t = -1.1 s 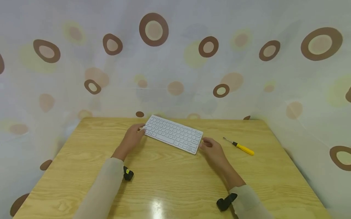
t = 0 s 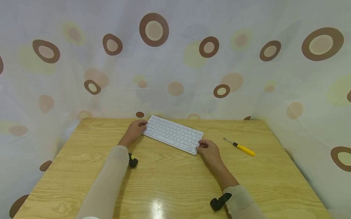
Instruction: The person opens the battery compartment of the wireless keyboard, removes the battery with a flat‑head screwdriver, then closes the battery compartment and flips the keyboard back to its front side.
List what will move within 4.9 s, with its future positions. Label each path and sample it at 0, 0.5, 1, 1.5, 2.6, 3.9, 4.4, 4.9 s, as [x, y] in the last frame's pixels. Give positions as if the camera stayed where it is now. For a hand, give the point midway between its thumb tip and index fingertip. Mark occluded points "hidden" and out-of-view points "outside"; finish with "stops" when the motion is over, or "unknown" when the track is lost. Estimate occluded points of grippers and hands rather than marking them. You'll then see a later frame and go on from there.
white wireless keyboard: [173, 134] [173, 135] [173, 139] [175, 143] [179, 156] [180, 156] [179, 155] [178, 153]
left hand: [152, 124] [152, 125] [150, 131] [151, 140] [153, 155] [153, 144] [153, 142] [153, 138]
right hand: [200, 143] [200, 143] [203, 143] [206, 144] [214, 156] [216, 161] [216, 161] [214, 159]

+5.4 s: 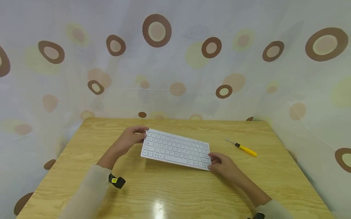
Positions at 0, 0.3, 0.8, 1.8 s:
white wireless keyboard: [177, 149] [174, 147] [172, 142] [172, 135]
left hand: [153, 131] [151, 127] [152, 119] [161, 104]
right hand: [211, 158] [207, 157] [204, 156] [192, 156]

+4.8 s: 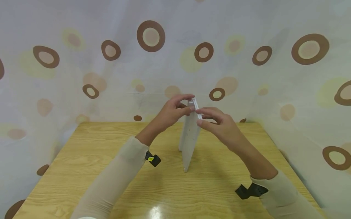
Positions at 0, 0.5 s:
left hand: [198, 102] [194, 114]
right hand: [200, 116] [210, 116]

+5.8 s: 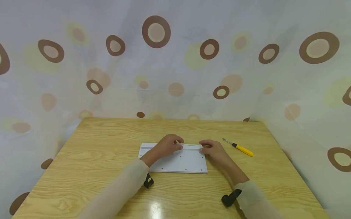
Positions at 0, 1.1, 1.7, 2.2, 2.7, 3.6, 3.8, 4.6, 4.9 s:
small white battery cover: [192, 146] [194, 146] [194, 146] [194, 146] [193, 146] [190, 143] [181, 142] [150, 135] [151, 135]
left hand: [187, 143] [196, 145] [196, 145] [196, 145] [196, 145] [191, 141] [183, 139] [153, 133] [154, 134]

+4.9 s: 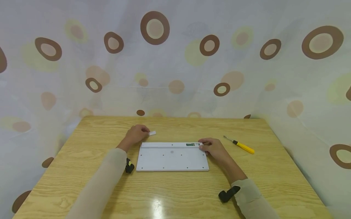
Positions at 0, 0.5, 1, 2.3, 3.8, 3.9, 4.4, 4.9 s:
yellow-handled flat-head screwdriver: [240, 145] [240, 145] [240, 145] [240, 145] [241, 146] [241, 145] [243, 138] [241, 134]
left hand: [154, 132] [155, 130] [171, 134] [189, 143] stops
right hand: [202, 143] [202, 143] [202, 143] [218, 137] [246, 147] [247, 146] [248, 133] [245, 125]

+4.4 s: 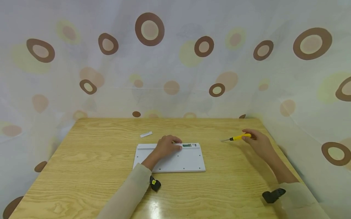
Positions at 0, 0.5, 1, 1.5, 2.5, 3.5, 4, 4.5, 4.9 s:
yellow-handled flat-head screwdriver: [237, 137] [236, 134] [219, 133] [201, 133] [196, 134] [207, 139] [208, 143] stops
right hand: [243, 132] [240, 125] [226, 124] [211, 125] [201, 126] [216, 131] [219, 138] stops

